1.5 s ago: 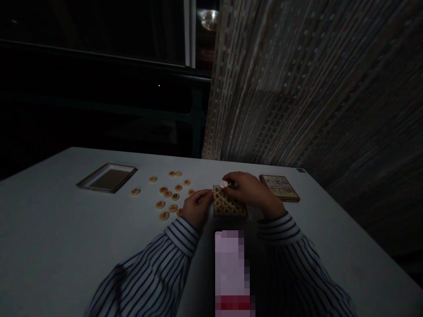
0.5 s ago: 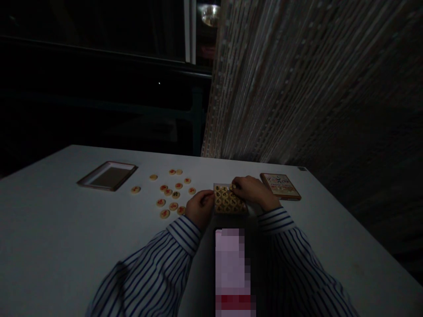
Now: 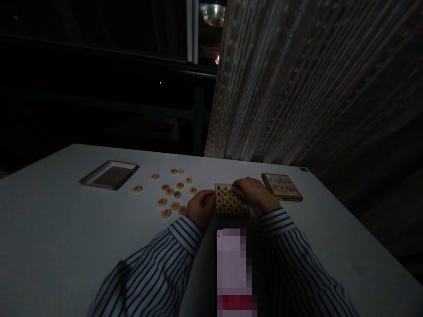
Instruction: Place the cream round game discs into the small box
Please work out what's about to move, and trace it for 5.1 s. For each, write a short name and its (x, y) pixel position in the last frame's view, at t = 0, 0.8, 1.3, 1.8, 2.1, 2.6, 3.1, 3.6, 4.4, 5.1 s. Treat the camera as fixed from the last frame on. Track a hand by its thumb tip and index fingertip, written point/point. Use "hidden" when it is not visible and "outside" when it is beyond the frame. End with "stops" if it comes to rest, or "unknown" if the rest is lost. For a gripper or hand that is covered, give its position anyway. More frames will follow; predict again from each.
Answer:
left hand: (215, 196)/(215, 194) (215, 196)/(215, 194) (215, 196)/(216, 194) (216, 196)/(216, 194) (216, 196)/(216, 194) (216, 196)/(216, 194) (215, 196)/(216, 194) (196, 184)/(196, 181) (180, 195)/(182, 189) (181, 192)/(183, 184)
right hand: (234, 189)/(234, 189) (234, 189)/(235, 189) (236, 189)/(235, 189) (235, 189)/(235, 191) (235, 189)/(236, 192) (235, 189)/(236, 191) (236, 182)/(237, 184) (234, 178)/(230, 178) (222, 185)/(222, 187) (222, 186)/(222, 186)

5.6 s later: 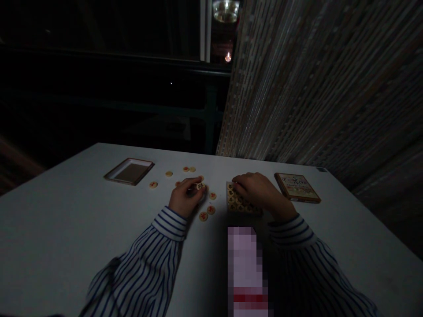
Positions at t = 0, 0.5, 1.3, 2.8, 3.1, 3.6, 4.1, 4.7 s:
cream round disc with dark marking: (200, 186) (208, 190) (225, 191) (233, 186) (234, 186) (245, 180) (252, 184) (252, 187)
left hand: (205, 188)/(203, 180) (215, 192)/(211, 187) (224, 187)/(224, 185) (233, 188)/(230, 183) (233, 188)/(230, 183) (230, 191)/(230, 189) (231, 196)/(230, 192) (230, 197)/(231, 192)
right hand: (235, 184)/(234, 185) (236, 184)/(235, 184) (242, 180)/(238, 179) (237, 190)/(232, 185) (236, 191)/(231, 185) (248, 184)/(244, 178) (254, 187)/(253, 184) (255, 190)/(253, 187)

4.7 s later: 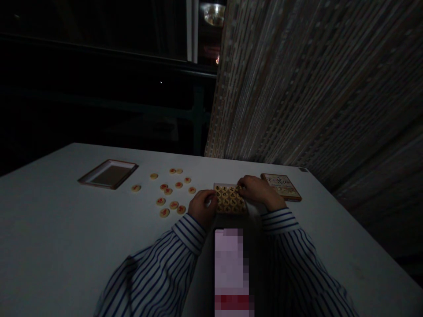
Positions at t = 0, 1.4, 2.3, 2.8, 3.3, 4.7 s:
left hand: (216, 198)/(217, 193) (220, 208)/(220, 197) (220, 212)/(222, 202) stops

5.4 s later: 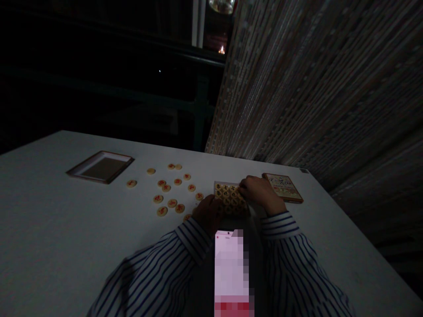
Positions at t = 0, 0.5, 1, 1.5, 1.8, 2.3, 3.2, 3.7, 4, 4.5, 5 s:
right hand: (241, 188)/(243, 189) (244, 186)/(245, 188) (244, 189)/(241, 189) (244, 188)/(242, 189) (245, 188)/(242, 189) (248, 196)/(239, 192) (246, 196)/(238, 192) stops

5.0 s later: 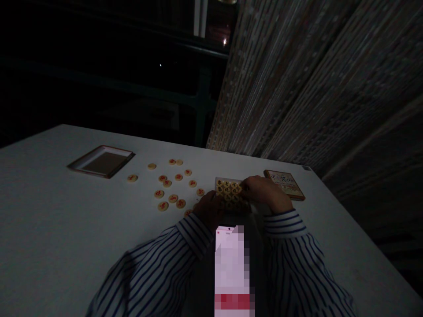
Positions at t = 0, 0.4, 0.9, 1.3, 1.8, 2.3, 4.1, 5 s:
right hand: (244, 193)/(246, 191) (244, 193)/(245, 190) (248, 196)/(245, 195) (246, 198)/(247, 196) (245, 197)/(247, 196) (246, 197)/(247, 196) (247, 196)/(251, 196) (250, 187)/(250, 188)

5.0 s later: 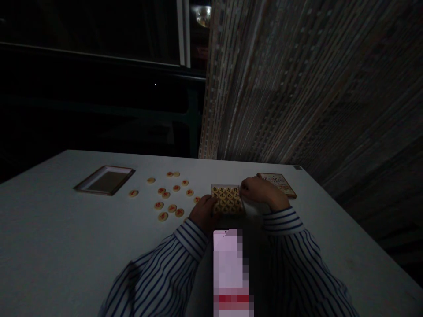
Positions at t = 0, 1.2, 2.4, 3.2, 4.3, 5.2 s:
cream round disc with red marking: hidden (189, 220) (189, 219) (208, 206) hidden hidden
left hand: (217, 211)/(218, 200) (190, 224)/(192, 213) (190, 223)/(192, 213) (211, 210)/(212, 201) (227, 211)/(231, 210) (224, 207)/(223, 203)
right hand: (243, 190)/(244, 191) (229, 186)/(225, 186) (231, 215)/(227, 211) (241, 206)/(235, 205) (233, 208)/(228, 205) (233, 210)/(227, 205)

